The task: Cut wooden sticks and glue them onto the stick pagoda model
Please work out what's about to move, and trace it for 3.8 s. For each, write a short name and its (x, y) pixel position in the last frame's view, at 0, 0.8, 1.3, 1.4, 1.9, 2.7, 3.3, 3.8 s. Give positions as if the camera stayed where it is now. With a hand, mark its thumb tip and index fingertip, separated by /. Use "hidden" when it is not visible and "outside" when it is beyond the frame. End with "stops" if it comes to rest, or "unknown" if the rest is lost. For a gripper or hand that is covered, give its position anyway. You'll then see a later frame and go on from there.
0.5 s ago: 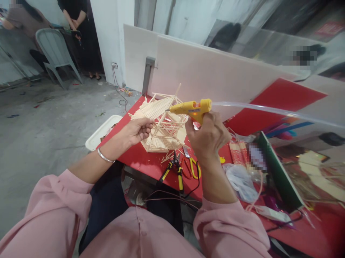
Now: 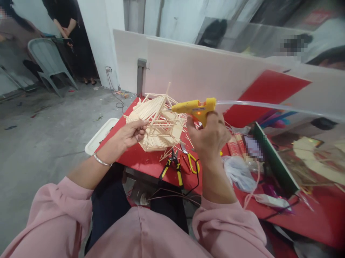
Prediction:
yellow hot glue gun: (198, 110) (203, 167) (210, 173) (213, 175) stops
short wooden stick: (151, 121) (172, 155) (173, 161) (172, 162) (171, 165) (172, 168) (171, 170) (168, 173)
scissors with red and yellow handles: (188, 158) (188, 158) (188, 158) (188, 158) (186, 155) (185, 185) (182, 186) (180, 190)
left hand: (148, 123)/(145, 124) (172, 162)/(171, 162) (175, 168)/(171, 167) (175, 169)/(170, 169) (174, 170)/(169, 171) (177, 175)/(169, 173) (178, 180)/(171, 178) (170, 180)/(169, 180)
right hand: (190, 118)/(203, 114) (212, 175)/(206, 167) (222, 176)/(215, 167) (216, 176)/(212, 167) (190, 162)/(188, 158) (176, 188)/(181, 175) (172, 188)/(176, 173) (169, 193)/(172, 178)

